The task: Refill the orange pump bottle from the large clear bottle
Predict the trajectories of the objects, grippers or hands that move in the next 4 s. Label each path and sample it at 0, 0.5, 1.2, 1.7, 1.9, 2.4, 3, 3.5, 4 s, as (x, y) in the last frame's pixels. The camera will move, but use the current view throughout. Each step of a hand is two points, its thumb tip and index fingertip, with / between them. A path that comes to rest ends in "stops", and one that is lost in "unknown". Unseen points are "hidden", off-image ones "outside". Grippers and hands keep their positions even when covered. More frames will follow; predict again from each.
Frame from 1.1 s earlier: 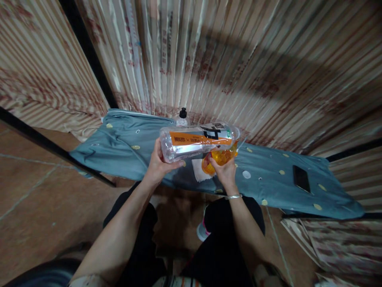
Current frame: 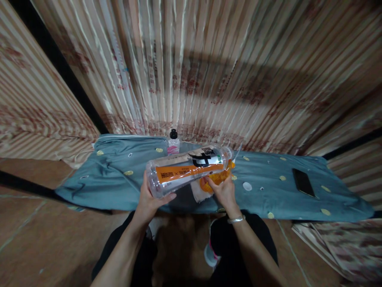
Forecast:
large clear bottle with orange label: (187, 169) (186, 170) (188, 170) (191, 170) (192, 169) (193, 167) (196, 166) (197, 168) hidden

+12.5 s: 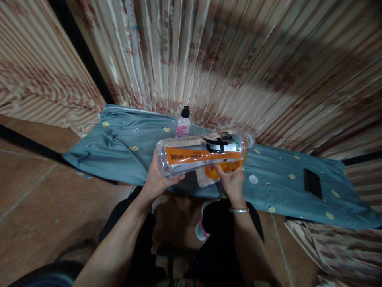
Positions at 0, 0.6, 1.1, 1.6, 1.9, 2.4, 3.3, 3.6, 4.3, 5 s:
large clear bottle with orange label: (202, 152) (203, 151) (204, 150) (205, 150) (205, 149) (205, 150) (201, 152) (200, 153) (198, 150) (194, 151)
left hand: (188, 178)/(172, 155) (187, 176)/(171, 154) (187, 178)/(172, 152) (187, 177)/(172, 151) (188, 177)/(174, 151) (188, 177)/(173, 151) (186, 176)/(172, 153) (185, 176)/(170, 150) (183, 173)/(168, 145) (177, 171)/(166, 152)
right hand: (214, 162)/(229, 159) (213, 162)/(231, 157) (213, 162)/(232, 158) (214, 165)/(232, 157) (222, 164)/(231, 158) (214, 161)/(232, 157) stops

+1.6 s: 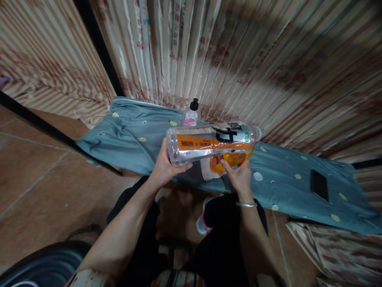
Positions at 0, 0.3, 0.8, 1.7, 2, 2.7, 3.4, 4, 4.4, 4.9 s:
large clear bottle with orange label: (213, 141) (213, 140) (213, 141) (208, 143) (207, 144) (206, 141) (201, 143) (199, 147) stops
left hand: (195, 166)/(180, 141) (195, 166)/(181, 141) (195, 166)/(180, 141) (193, 165)/(179, 143) (192, 165)/(178, 140) (190, 162)/(176, 136) (185, 161)/(173, 143) (182, 162)/(173, 150) (183, 161)/(178, 150) (181, 162)/(176, 152)
right hand: (220, 159)/(238, 153) (228, 158)/(236, 153) (219, 155)/(238, 152) (219, 155)/(239, 151) (218, 155)/(234, 153) (219, 154)/(232, 153) (219, 154)/(231, 153) (219, 156)/(230, 155) stops

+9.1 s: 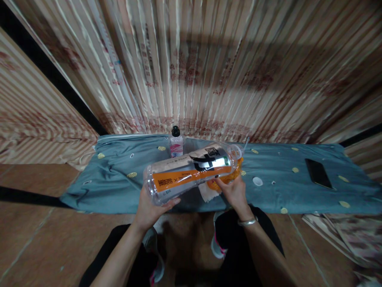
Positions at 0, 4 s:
left hand: (177, 197)/(164, 180) (176, 198)/(165, 191)

